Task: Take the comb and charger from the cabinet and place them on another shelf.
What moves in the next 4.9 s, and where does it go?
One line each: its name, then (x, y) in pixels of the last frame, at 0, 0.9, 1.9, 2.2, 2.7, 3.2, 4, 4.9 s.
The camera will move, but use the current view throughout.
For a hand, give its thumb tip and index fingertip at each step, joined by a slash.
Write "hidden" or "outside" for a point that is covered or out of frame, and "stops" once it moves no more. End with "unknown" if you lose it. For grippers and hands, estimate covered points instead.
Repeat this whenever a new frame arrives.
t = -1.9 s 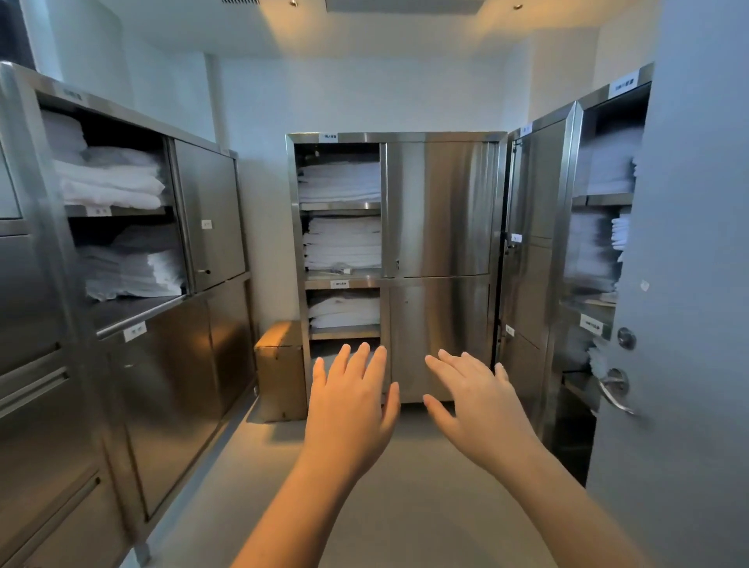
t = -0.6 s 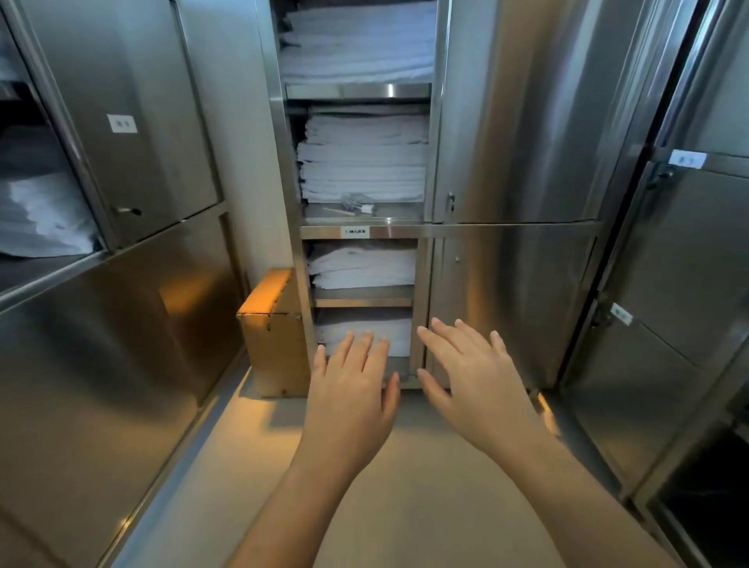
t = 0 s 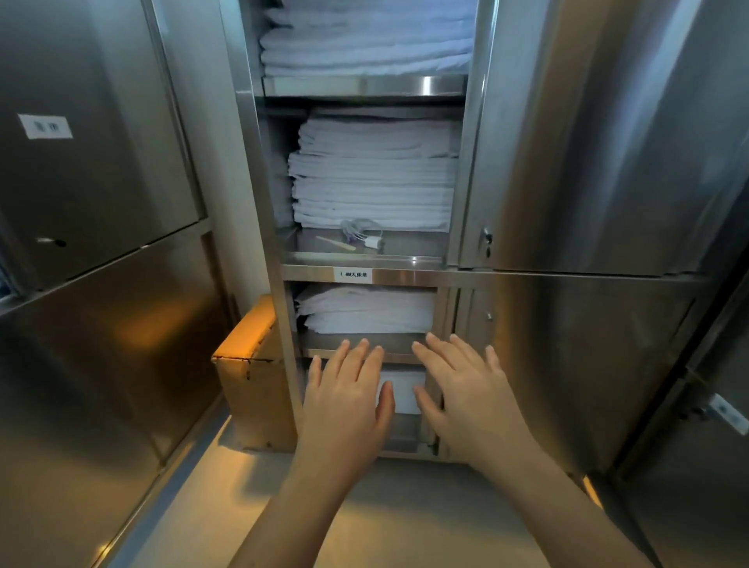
cream plastic comb: (336, 244) (336, 244) (336, 244) (336, 244) (338, 242) (338, 245) (341, 255) (338, 202)
white charger with coiled cable: (370, 235) (370, 235) (370, 235) (368, 234) (372, 237) (374, 234) (373, 236) (380, 220)
left hand: (385, 394)/(377, 357) (331, 262)/(329, 247) (341, 238)/(342, 226) (338, 235)/(340, 226) (340, 240)/(342, 231) (345, 245)/(345, 237) (348, 266)/(353, 254) (343, 203)/(349, 194)
right hand: (408, 380)/(406, 332) (346, 250)/(351, 232) (354, 235)/(358, 227) (354, 236)/(358, 229) (362, 234)/(360, 232) (377, 245)/(373, 233) (374, 244)/(369, 234) (384, 208)/(381, 207)

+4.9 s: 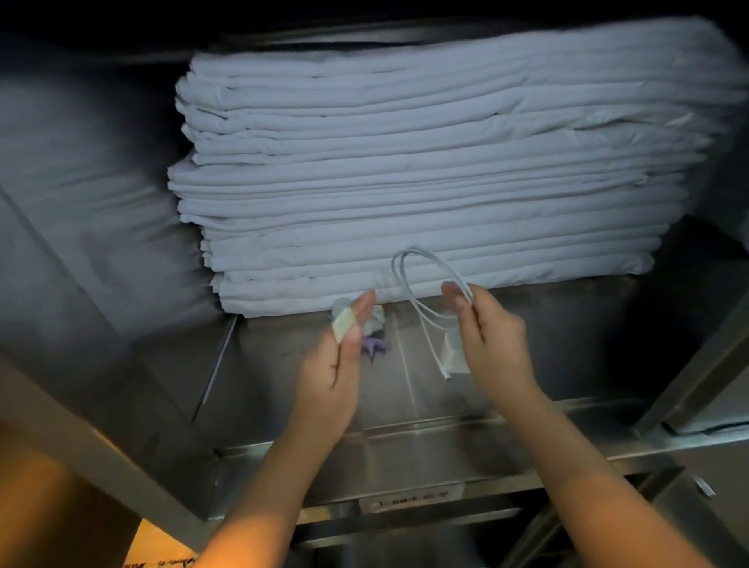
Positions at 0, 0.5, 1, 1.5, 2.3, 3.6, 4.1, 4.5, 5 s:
cream plastic comb: (343, 326) (371, 380) (359, 424) outside hidden hidden hidden hidden hidden
white charger with coiled cable: (440, 316) (452, 313) (401, 347) (302, 467) hidden hidden hidden hidden hidden
left hand: (358, 324)/(369, 290) (335, 317)/(367, 301) (303, 362)/(334, 330) outside/(172, 522) unknown
right hand: (458, 300)/(446, 290) (478, 287)/(457, 274) (419, 315)/(395, 289) (317, 438)/(266, 424) unknown

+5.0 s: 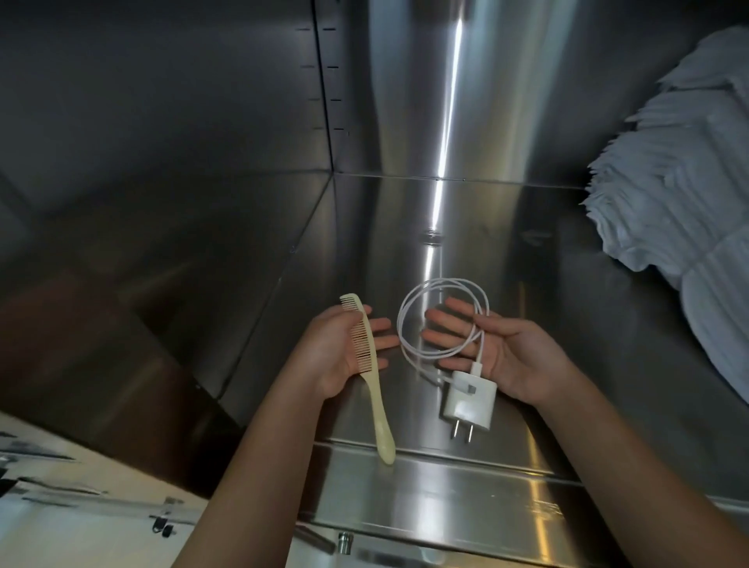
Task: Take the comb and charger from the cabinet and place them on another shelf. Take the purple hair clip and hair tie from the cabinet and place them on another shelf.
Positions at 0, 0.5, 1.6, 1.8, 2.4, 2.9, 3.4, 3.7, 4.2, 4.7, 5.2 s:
cream plastic comb: (370, 375) (389, 375) (353, 349) (352, 353) (352, 353) hidden hidden hidden hidden hidden hidden
white charger with coiled cable: (455, 355) (450, 355) (416, 338) (419, 339) (419, 339) (419, 339) hidden hidden hidden hidden hidden
left hand: (362, 310)/(377, 311) (370, 300)/(369, 280) (363, 366)/(363, 320) (378, 364)/(374, 315) (554, 444)/(575, 382) outside unknown
right hand: (467, 320)/(437, 305) (463, 314)/(451, 315) (385, 367)/(402, 319) (397, 362)/(413, 314) (570, 468)/(594, 416) outside unknown

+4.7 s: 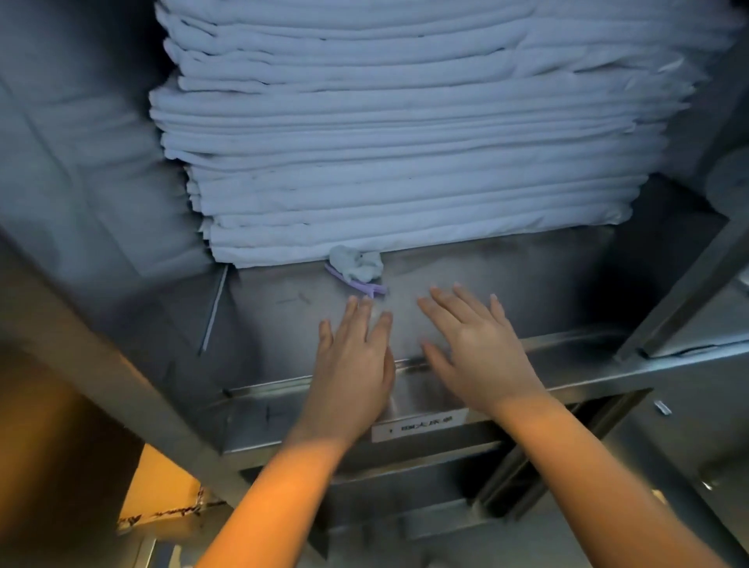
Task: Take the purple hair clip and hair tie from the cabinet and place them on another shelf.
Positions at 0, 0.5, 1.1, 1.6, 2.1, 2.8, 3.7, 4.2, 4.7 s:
purple hair clip: (355, 283) (355, 283) (358, 281) (358, 290) (376, 305) (364, 314) (391, 319) (398, 318) (355, 286)
light grey scrunchie hair tie: (356, 263) (356, 263) (395, 265) (408, 271) (410, 279) (412, 278) (411, 278) (411, 280) (414, 274)
left hand: (385, 339)/(386, 293) (361, 299)/(352, 270) (387, 289)/(377, 267) (398, 306)/(392, 278) (410, 318)/(399, 275) (395, 338)/(386, 284) (400, 315)/(397, 293) (405, 314)/(400, 301) (338, 243)/(364, 243)
right hand: (420, 335)/(417, 290) (369, 281)/(362, 252) (400, 282)/(395, 264) (403, 290)/(393, 261) (402, 290)/(393, 256) (409, 288)/(395, 265) (409, 286)/(394, 266) (413, 288)/(395, 266) (420, 278)/(398, 254)

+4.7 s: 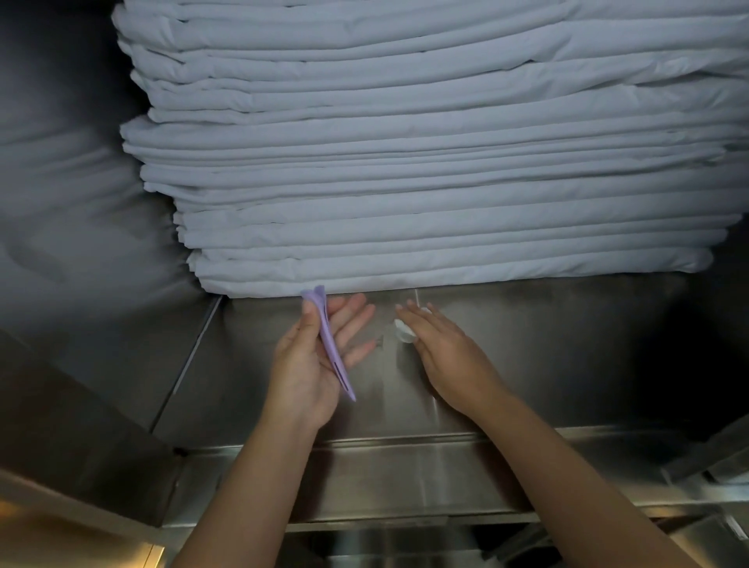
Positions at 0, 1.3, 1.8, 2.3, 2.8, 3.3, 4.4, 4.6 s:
purple hair clip: (331, 344) outside hidden hidden hidden hidden hidden hidden
light grey scrunchie hair tie: (412, 326) (268, 481) outside hidden hidden hidden hidden hidden
left hand: (309, 297)/(346, 294) outside/(132, 567) unknown
right hand: (418, 332)/(395, 302) (256, 485)/(226, 448) outside unknown

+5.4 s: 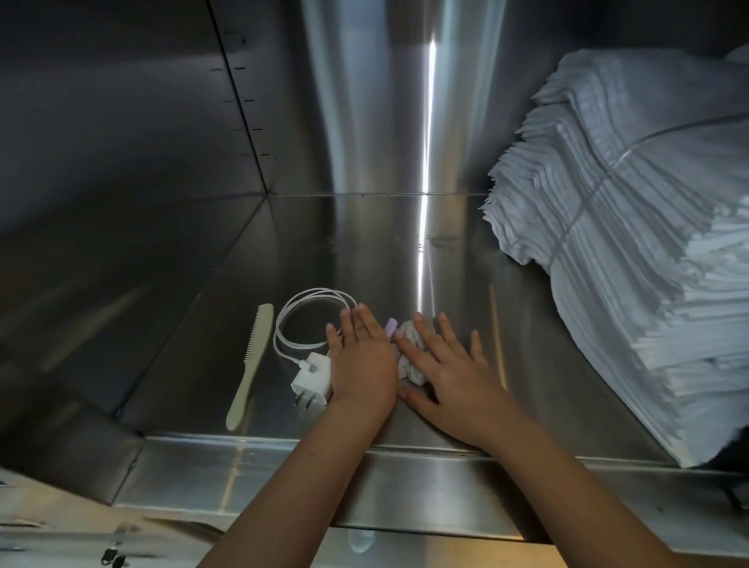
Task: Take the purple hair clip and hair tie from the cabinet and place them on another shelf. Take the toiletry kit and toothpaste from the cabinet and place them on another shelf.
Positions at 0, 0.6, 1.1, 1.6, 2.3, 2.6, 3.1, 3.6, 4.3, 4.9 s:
purple hair clip: (387, 331) (365, 352) (365, 352) (365, 352) hidden hidden hidden hidden hidden hidden
left hand: (386, 329)/(357, 299) (365, 352)/(350, 312) (437, 419)/(431, 381) (504, 500)/(522, 453) unknown
right hand: (395, 383)/(395, 320) (405, 383)/(405, 319) (476, 422)/(476, 351) (551, 537)/(597, 466) unknown

